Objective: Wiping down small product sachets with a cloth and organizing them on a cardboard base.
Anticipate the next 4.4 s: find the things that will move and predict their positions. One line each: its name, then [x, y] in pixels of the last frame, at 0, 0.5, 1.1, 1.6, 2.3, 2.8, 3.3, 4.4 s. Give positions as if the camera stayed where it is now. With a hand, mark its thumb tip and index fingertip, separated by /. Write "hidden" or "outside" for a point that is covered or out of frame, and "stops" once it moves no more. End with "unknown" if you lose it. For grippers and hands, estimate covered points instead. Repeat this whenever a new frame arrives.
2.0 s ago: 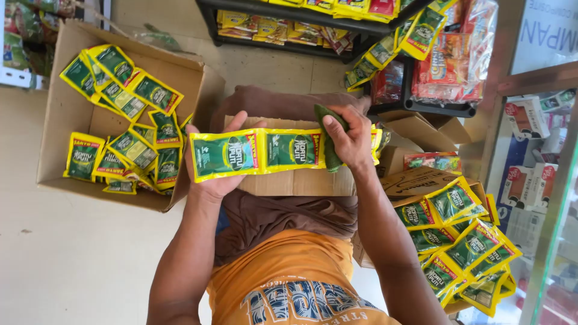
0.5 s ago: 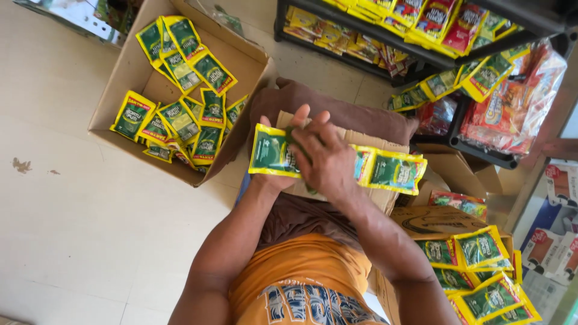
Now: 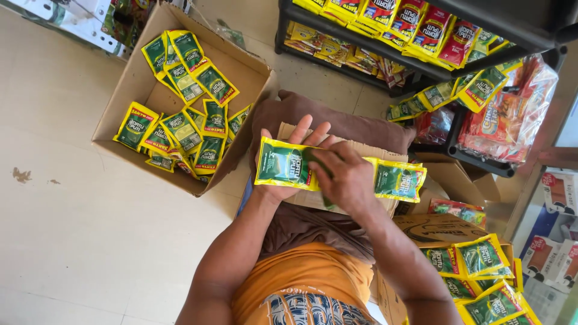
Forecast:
strip of green and yellow sachets: [340, 172] [340, 174] [344, 174] [348, 178] [344, 174] [342, 174] [349, 175] [320, 176]
dark green cloth: [318, 164] [297, 168] [273, 170] [270, 181] [291, 184] [356, 196] [394, 200] [416, 165]
left hand: [262, 131]/[307, 116] [268, 133]/[315, 121] [272, 132]/[313, 119] [284, 135]/[316, 121] [273, 131]/[310, 116] [265, 131]/[303, 132] [270, 130]/[295, 157] [245, 172]/[253, 172]
right hand: [306, 165]/[306, 153] [289, 163]/[289, 152] [267, 182]/[265, 170] [263, 190]/[262, 183] [282, 192]/[280, 181] [346, 202]/[349, 190] [386, 202]/[388, 195] [409, 166]/[415, 161]

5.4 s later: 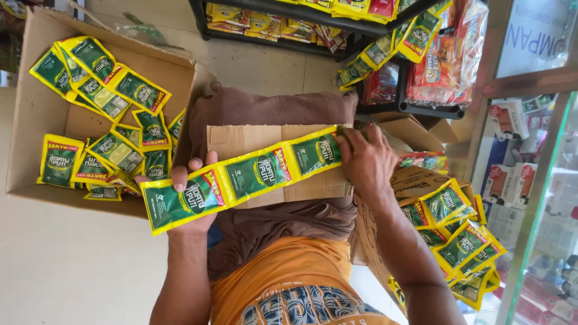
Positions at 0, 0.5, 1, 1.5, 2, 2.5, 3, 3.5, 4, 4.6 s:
strip of green and yellow sachets: [251, 175] [256, 174] [254, 176] [255, 177] [250, 181] [249, 181] [256, 179] [258, 172] [260, 172] [268, 162]
dark green cloth: [341, 134] [335, 136] [287, 150] [225, 162] [235, 184] [205, 186] [163, 209] [323, 144] [339, 153] [328, 166]
left hand: [143, 188]/[176, 195] [148, 185]/[184, 197] [151, 183]/[177, 188] [140, 179]/[174, 189] [133, 174]/[173, 190] [136, 178]/[189, 138] [147, 176]/[195, 132] [112, 174]/[149, 143] [193, 181]/[175, 153] [177, 146]/[165, 128]
right hand: [336, 137]/[343, 129] [329, 141]/[332, 135] [283, 161]/[283, 147] [221, 173]/[216, 168] [218, 192]/[222, 190] [199, 199]/[194, 185] [159, 225]/[152, 211] [315, 149]/[316, 137] [329, 155]/[335, 138] [320, 171]/[327, 156]

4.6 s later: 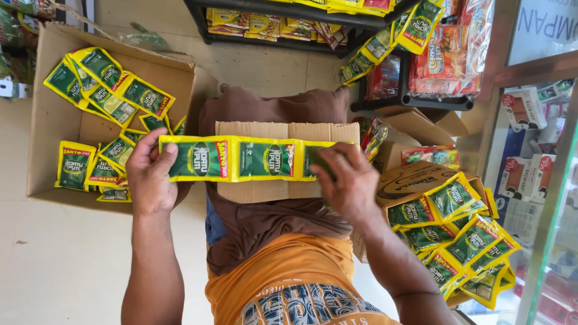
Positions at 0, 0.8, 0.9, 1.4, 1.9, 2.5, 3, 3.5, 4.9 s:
strip of green and yellow sachets: [262, 159] [268, 161] [271, 157] [268, 160] [270, 163] [269, 161] [268, 164] [270, 160] [275, 159]
dark green cloth: [320, 161] [311, 156] [299, 166] [306, 157] [375, 167] [360, 169] [364, 176] [345, 151] [368, 144]
left hand: [174, 146]/[163, 130] [284, 170]/[285, 147] [285, 170]/[288, 146] [286, 172]/[284, 145] [347, 165]/[347, 133] [344, 155]/[341, 128] [344, 158]/[341, 130] [311, 160]/[301, 121] [290, 161]/[279, 143]
right hand: [312, 165]/[318, 151] [305, 159]/[309, 150] [295, 169]/[299, 161] [304, 168]/[309, 169] [369, 155]/[372, 143] [351, 157]/[352, 149] [356, 168]/[355, 158] [338, 148]/[343, 134] [362, 145]/[368, 139]

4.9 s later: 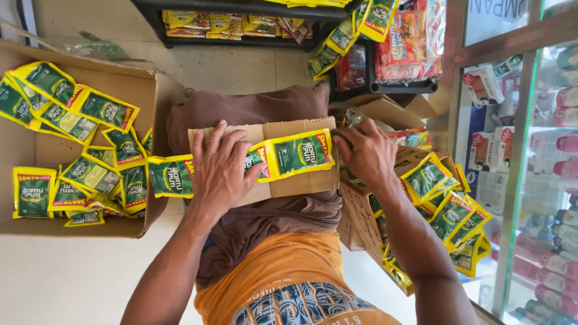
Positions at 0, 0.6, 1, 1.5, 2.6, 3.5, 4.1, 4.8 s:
strip of green and yellow sachets: [246, 164] [247, 166] [235, 171] [236, 178] [218, 194] [225, 202] [253, 162] [244, 166]
dark green cloth: [338, 137] [344, 150] [277, 156] [275, 159] [260, 181] [290, 189] [304, 143] [245, 147]
flat cardboard sheet: [265, 161] [265, 161] [265, 161] [265, 167] [246, 175] stops
left hand: [261, 164]/[248, 147] [262, 164]/[247, 146] [187, 143]/[180, 132] [188, 149]/[193, 159] [130, 187]/[142, 176] [110, 210]/[113, 195] [164, 178]/[174, 176] [148, 184]/[163, 185]
right hand: [332, 140]/[337, 133] [335, 155]/[337, 149] [276, 169]/[266, 136] [273, 171]/[264, 143] [260, 190]/[251, 171] [289, 202]/[276, 176] [297, 148]/[295, 125] [241, 155]/[246, 156]

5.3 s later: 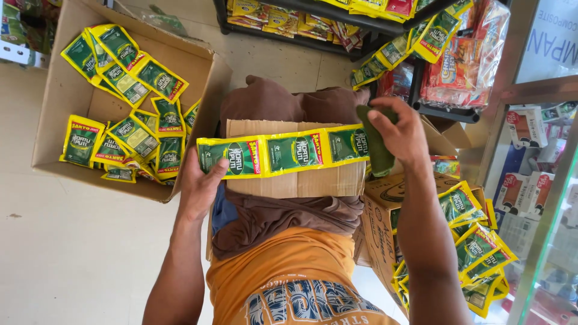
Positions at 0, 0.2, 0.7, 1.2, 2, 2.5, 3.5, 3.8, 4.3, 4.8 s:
strip of green and yellow sachets: [291, 153] [291, 155] [286, 163] [289, 166] [291, 162] [291, 159] [289, 158] [289, 158] [290, 158] [284, 156]
dark green cloth: [377, 139] [363, 150] [354, 165] [361, 163] [345, 148] [238, 158] [271, 148] [268, 155] [236, 156] [194, 148]
left hand: [231, 160]/[217, 143] [232, 166]/[218, 142] [218, 166]/[200, 152] [227, 182]/[209, 156] [204, 151]/[210, 151] [204, 151]/[208, 150] [203, 151]/[206, 152] [203, 150]/[206, 152] [202, 152]/[206, 151] [180, 151]/[202, 144]
right hand: [367, 120]/[370, 108] [345, 133]/[348, 122] [342, 148]/[348, 137] [352, 142]/[359, 133] [337, 152]/[343, 143] [231, 171]/[234, 157] [261, 158]/[265, 149] [257, 166]/[259, 157] [227, 163]/[228, 151] [190, 152]/[189, 141]

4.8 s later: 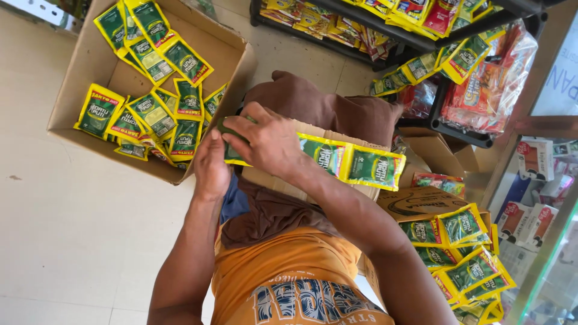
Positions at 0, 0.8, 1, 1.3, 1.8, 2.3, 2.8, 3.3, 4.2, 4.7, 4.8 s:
dark green cloth: [231, 132] [352, 151] [289, 145] [277, 137] [365, 153] [398, 153] [368, 161] [286, 142] [233, 129] [312, 166] [330, 173]
left hand: [216, 133]/[236, 130] [221, 132]/[234, 121] [221, 133]/[235, 121] [217, 134]/[230, 122] [214, 136]/[223, 125] [245, 148]/[238, 124] [219, 130]/[252, 94] [224, 118]/[243, 93] [193, 121]/[240, 93] [242, 129]/[245, 98] [238, 124]/[245, 99]
right hand: [228, 136]/[227, 125] [341, 156]/[347, 148] [279, 149]/[281, 141] [272, 145]/[275, 136] [360, 158]/[363, 152] [388, 155]/[391, 145] [360, 157]/[361, 148] [275, 153]/[272, 143] [215, 141]/[225, 138] [302, 173]/[305, 166] [322, 180]/[324, 172]

